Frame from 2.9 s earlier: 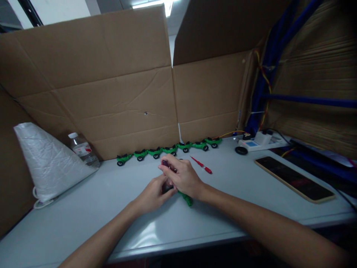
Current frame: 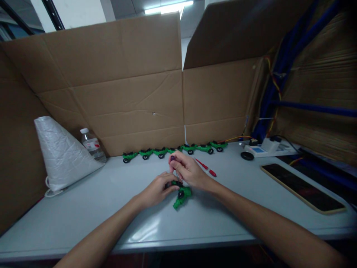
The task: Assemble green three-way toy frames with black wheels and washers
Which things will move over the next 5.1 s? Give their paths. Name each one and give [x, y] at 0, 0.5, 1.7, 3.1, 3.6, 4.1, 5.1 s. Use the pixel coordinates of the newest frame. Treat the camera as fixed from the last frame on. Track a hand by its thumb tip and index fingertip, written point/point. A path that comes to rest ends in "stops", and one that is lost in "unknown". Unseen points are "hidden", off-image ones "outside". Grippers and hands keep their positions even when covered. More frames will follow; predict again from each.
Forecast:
green three-way toy frame: [182, 194] [181, 196] [180, 192] [174, 182] [171, 177] [168, 176] [161, 182]
purple-handled screwdriver: [174, 163] [172, 165] [188, 155] hidden [202, 184] stops
left hand: [180, 189]/[179, 188] [178, 187]/[177, 186] [179, 186]/[184, 184] [175, 190]/[171, 183] [167, 178]/[171, 174] [157, 173]/[166, 173] [154, 168]/[158, 170]
right hand: [171, 162]/[171, 167] [169, 166]/[169, 170] [185, 154]/[185, 152] [195, 162]/[194, 156] [195, 163]/[193, 157] [193, 163]/[193, 158] [190, 159]/[191, 158]

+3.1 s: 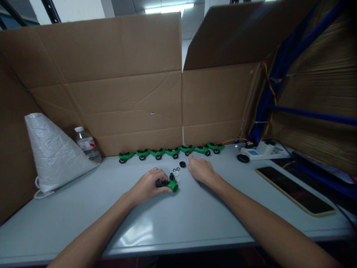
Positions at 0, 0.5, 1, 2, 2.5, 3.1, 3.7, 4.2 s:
green three-way toy frame: [171, 183] [168, 178] [165, 177] [158, 184] stops
left hand: [172, 192]/[168, 184] [164, 180]/[168, 176] [154, 174]/[163, 174] [151, 169]/[155, 171] [146, 158]/[139, 161] stops
right hand: [192, 164]/[191, 157] [192, 164]/[190, 158] [190, 165]/[190, 159] [188, 160]/[188, 160] [185, 163]/[183, 164] [183, 166]/[183, 166] [183, 167]/[185, 167] [180, 169]/[186, 168]

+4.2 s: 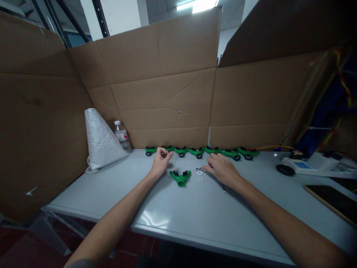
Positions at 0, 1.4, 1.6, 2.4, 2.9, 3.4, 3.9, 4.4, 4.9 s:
left hand: [172, 152]/[166, 154] [173, 150]/[170, 155] [173, 150]/[170, 154] [174, 151]/[171, 154] stops
right hand: [204, 167]/[210, 168] [204, 159]/[208, 164] [206, 159]/[206, 163] unknown

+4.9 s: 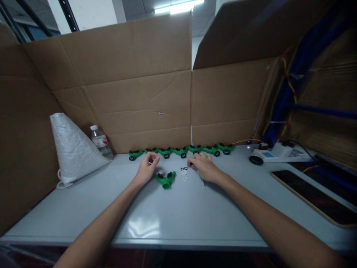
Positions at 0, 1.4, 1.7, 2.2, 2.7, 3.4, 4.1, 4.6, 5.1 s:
purple-handled screwdriver: [205, 185] [205, 185] [205, 185] [205, 185] [198, 180] [194, 179] [191, 177] stops

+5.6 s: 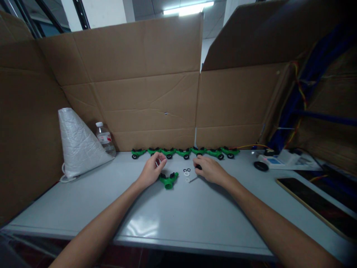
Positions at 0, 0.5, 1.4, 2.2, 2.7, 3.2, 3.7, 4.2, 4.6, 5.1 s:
right hand: [197, 169]/[197, 169] [197, 167]/[195, 168] [194, 168]/[196, 168] [196, 168]/[197, 170] [197, 169]/[198, 170] [196, 169]/[197, 171] [194, 168]/[197, 171] [194, 165]/[195, 168] [194, 165]/[192, 163] [193, 167]/[193, 168]

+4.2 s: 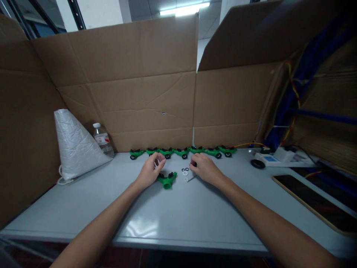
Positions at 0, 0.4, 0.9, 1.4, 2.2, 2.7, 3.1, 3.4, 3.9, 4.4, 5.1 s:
green three-way toy frame: [167, 180] [167, 180] [167, 180] [167, 180] [167, 180] [167, 180] [168, 177] [168, 177] [167, 173] [167, 171] [163, 165]
left hand: [165, 161]/[164, 161] [165, 161]/[165, 161] [166, 161]/[165, 162] [165, 161]/[164, 162] [166, 161]/[165, 162] [169, 165]/[168, 166] [176, 180]/[173, 174] [176, 190]/[174, 174] [175, 181]/[171, 172] [174, 177]/[170, 168] [172, 171]/[167, 161]
right hand: [192, 164]/[194, 167] [192, 165]/[190, 163] [192, 166]/[191, 167] [194, 164]/[191, 165] [194, 165]/[193, 167] [194, 163]/[193, 165] [194, 163]/[191, 164] [192, 162]/[191, 163] [193, 161]/[190, 160] [193, 163]/[190, 164] [191, 160]/[188, 158]

